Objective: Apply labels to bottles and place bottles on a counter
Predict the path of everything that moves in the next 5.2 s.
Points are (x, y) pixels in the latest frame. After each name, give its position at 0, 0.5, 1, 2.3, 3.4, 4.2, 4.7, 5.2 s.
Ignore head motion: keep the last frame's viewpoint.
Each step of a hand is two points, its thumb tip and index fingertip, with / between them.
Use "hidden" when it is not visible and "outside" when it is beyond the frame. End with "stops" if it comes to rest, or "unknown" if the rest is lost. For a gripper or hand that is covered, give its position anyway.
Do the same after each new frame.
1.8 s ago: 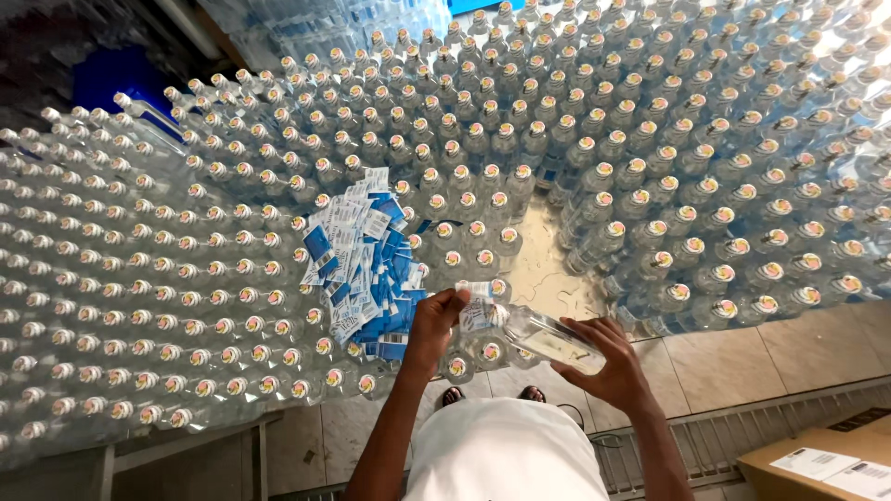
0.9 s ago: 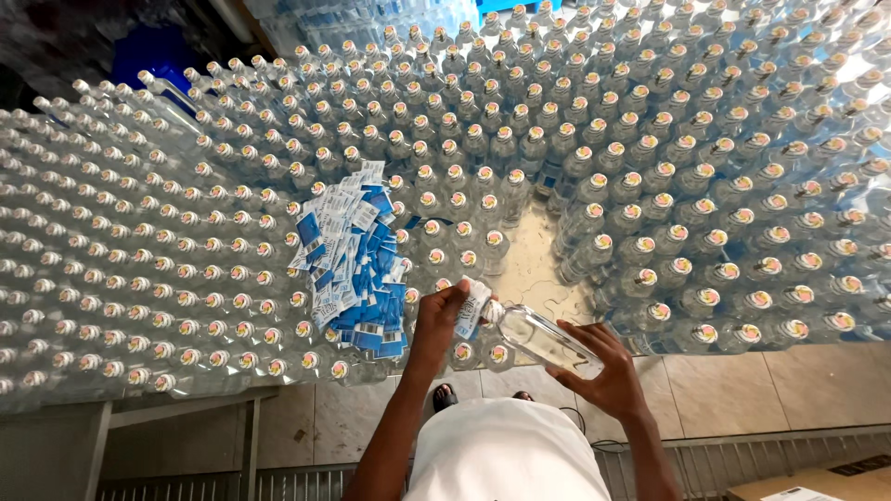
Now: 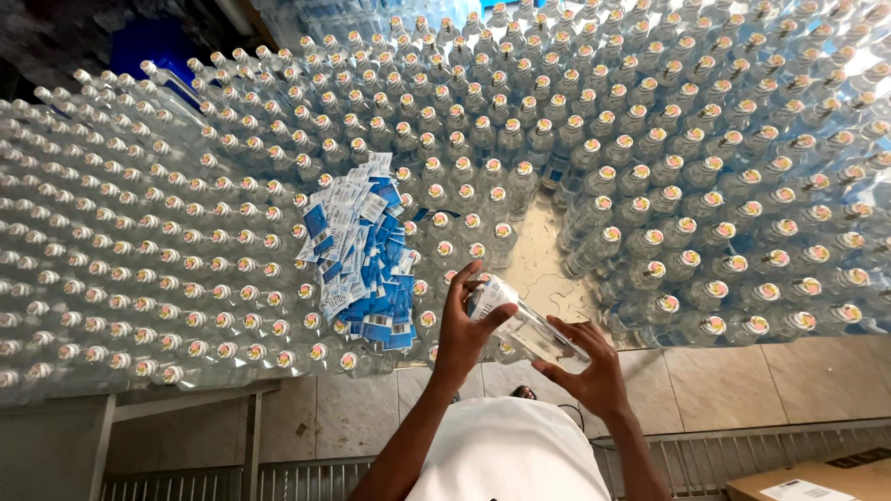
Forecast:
clear plastic water bottle: (533, 331) (488, 330) (490, 326) (598, 322) hidden hidden hidden hidden
blue and white sleeve label: (494, 301) (469, 304) (499, 351) (595, 333) hidden hidden hidden hidden
small dark gadget with antenna: hidden hidden hidden hidden hidden (132, 401) (132, 401) (180, 376)
left hand: (512, 307)/(479, 262) (470, 318)/(467, 286) (479, 343)/(475, 288) (620, 343)/(612, 289) (299, 329)/(301, 314) outside/(446, 487) (133, 444)/(152, 430) (177, 378)/(179, 374)
right hand: (536, 365)/(550, 318) (501, 365)/(518, 307) (518, 374)/(523, 295) (588, 344)/(608, 315) unknown

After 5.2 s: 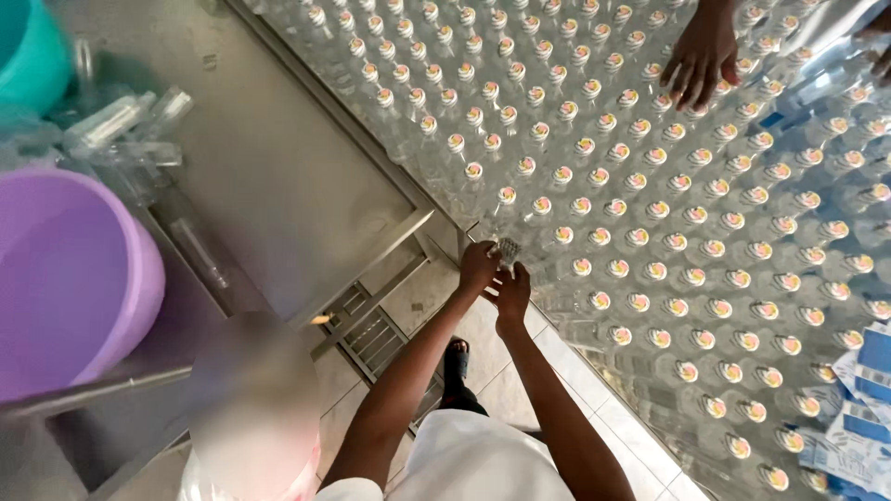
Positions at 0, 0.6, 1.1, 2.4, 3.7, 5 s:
small dark gadget with antenna: (505, 252) (496, 254) (510, 249) outside hidden hidden
left hand: (500, 250)/(494, 242) (494, 254)/(491, 251) (510, 241)/(507, 245) (719, 70)/(687, 54) outside outside
right hand: (510, 268)/(518, 266) (503, 262)/(506, 259) (536, 265)/(529, 256) outside outside outside

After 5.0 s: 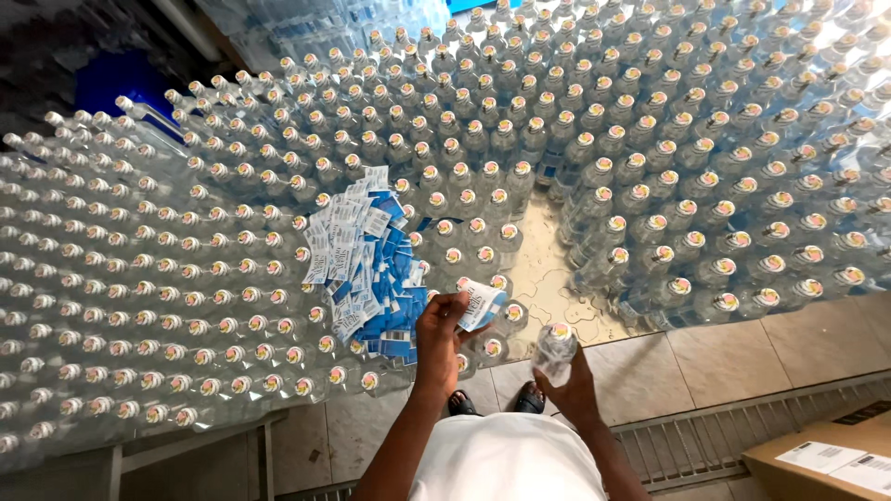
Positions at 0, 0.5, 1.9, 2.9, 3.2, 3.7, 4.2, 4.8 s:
clear plastic water bottle: (555, 354) (487, 360) (569, 317) (613, 315) (616, 292) stops
blue and white sleeve label: (479, 303) (459, 331) (589, 354) (601, 317) hidden hidden hidden hidden
clear plastic water bottle: (511, 319) (511, 319) (511, 319) (511, 319) (511, 319) (511, 319) (507, 317) (558, 316)
blue and white sleeve label: hidden hidden hidden hidden hidden hidden (368, 289) (464, 266)
left hand: (464, 302)/(464, 303) (448, 327)/(447, 307) (584, 292)/(560, 269) (564, 332)/(555, 295) (348, 318)/(339, 300) (302, 271)/(301, 258) (360, 294)/(366, 291) (442, 269)/(420, 255)
right hand: (534, 372)/(558, 340) (490, 395)/(507, 349) (575, 374)/(581, 301) (600, 319)/(636, 314) (602, 306)/(643, 302) (577, 335)/(600, 321) (500, 342)/(508, 307) (556, 346)/(569, 304)

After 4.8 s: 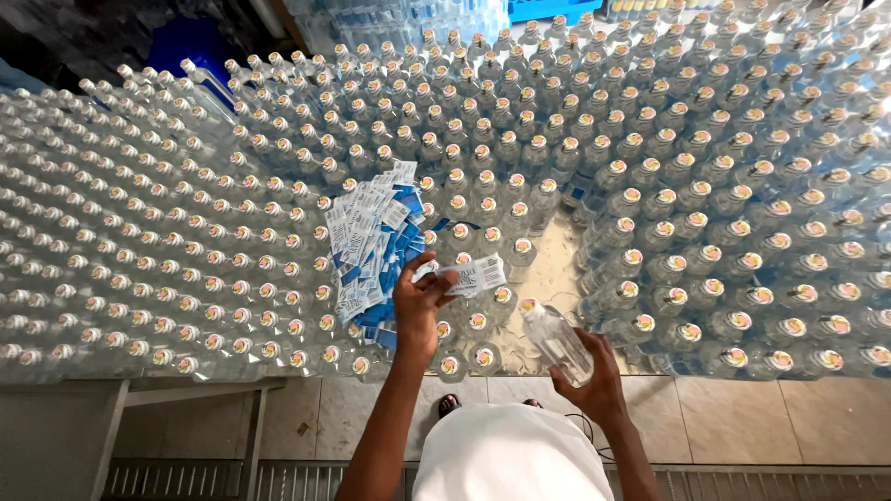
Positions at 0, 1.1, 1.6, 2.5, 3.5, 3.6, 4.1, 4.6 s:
clear plastic water bottle: (560, 342) (546, 322) (499, 331) (496, 336) (585, 209) stops
blue and white sleeve label: (473, 276) (535, 307) (509, 350) (515, 366) (577, 218) stops
left hand: (452, 275)/(434, 257) (539, 330)/(513, 281) (502, 312)/(493, 285) (486, 303)/(477, 278) (414, 330)/(374, 298) (394, 335)/(359, 304) (347, 285)/(344, 254) (333, 240)/(339, 227)
right hand: (552, 371)/(573, 333) (552, 369)/(581, 302) (498, 373)/(537, 303) (503, 392)/(539, 329) (589, 207)/(591, 192) (593, 203)/(593, 188) (546, 274)/(557, 249) (535, 304)/(545, 294)

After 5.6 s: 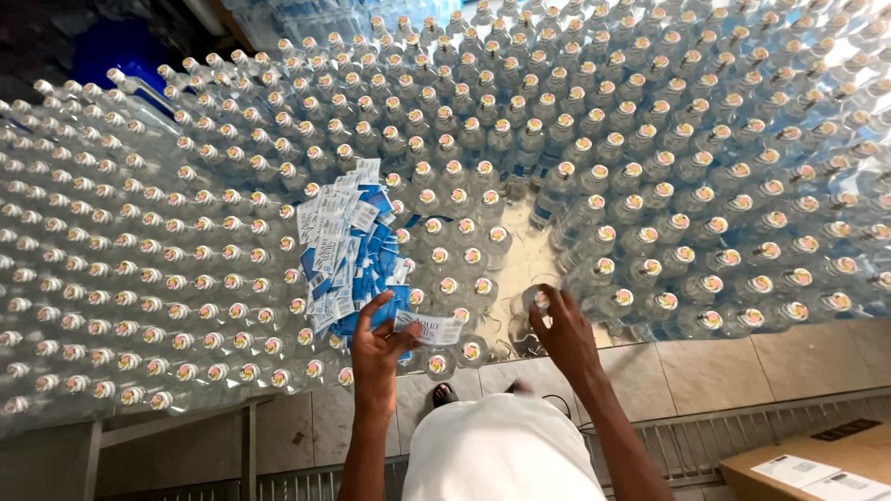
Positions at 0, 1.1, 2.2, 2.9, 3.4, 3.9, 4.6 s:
clear plastic water bottle: (533, 306) (515, 320) (420, 331) (444, 353) (598, 372) (628, 330) hidden
blue and white sleeve label: (429, 328) (482, 286) (430, 376) (443, 392) (584, 372) hidden hidden
left hand: (416, 327)/(390, 295) (472, 294)/(463, 293) (402, 306)/(399, 270) (459, 357)/(441, 292) (587, 403)/(583, 317) (489, 385)/(481, 346) (327, 260)/(308, 236)
right hand: (531, 307)/(538, 285) (514, 348)/(532, 307) (404, 399)/(455, 317) (452, 410)/(495, 336) (586, 374)/(600, 359) (627, 329)/(643, 318) (565, 350)/(574, 330)

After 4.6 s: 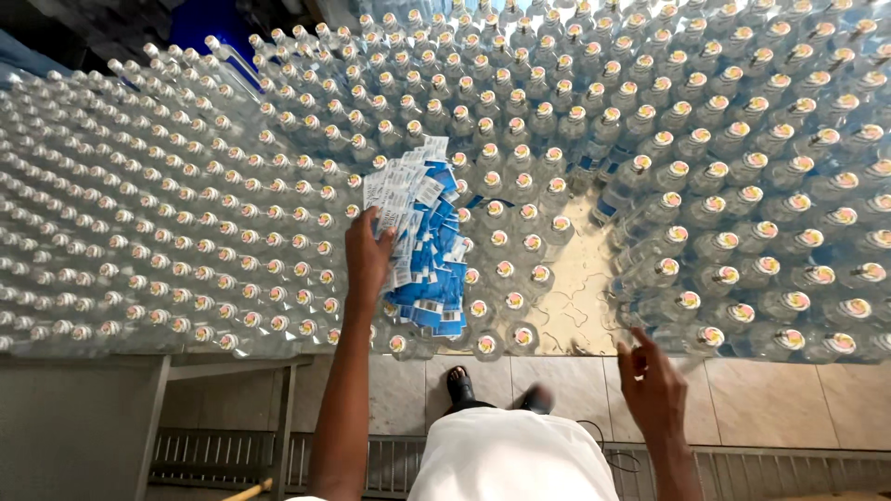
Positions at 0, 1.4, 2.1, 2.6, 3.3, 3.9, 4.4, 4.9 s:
clear plastic water bottle: (522, 340) (552, 293) (567, 306) (551, 313) (486, 297) (567, 328) (589, 202) (612, 185)
blue and white sleeve label: hidden (453, 229) (559, 289) (559, 336) (497, 341) (551, 260) (582, 213) (604, 202)
left hand: (392, 231)/(377, 206) (437, 221)/(443, 223) (559, 295)/(538, 264) (566, 284)/(526, 234) (485, 262)/(459, 209) (587, 370)/(567, 255) (406, 319)/(376, 276) (401, 319)/(383, 287)
right hand: (622, 352)/(635, 331) (545, 323)/(580, 286) (569, 348)/(606, 285) (550, 361)/(587, 268) (489, 368)/(519, 296) (545, 333)/(568, 312) (594, 181)/(608, 172) (615, 152)/(626, 129)

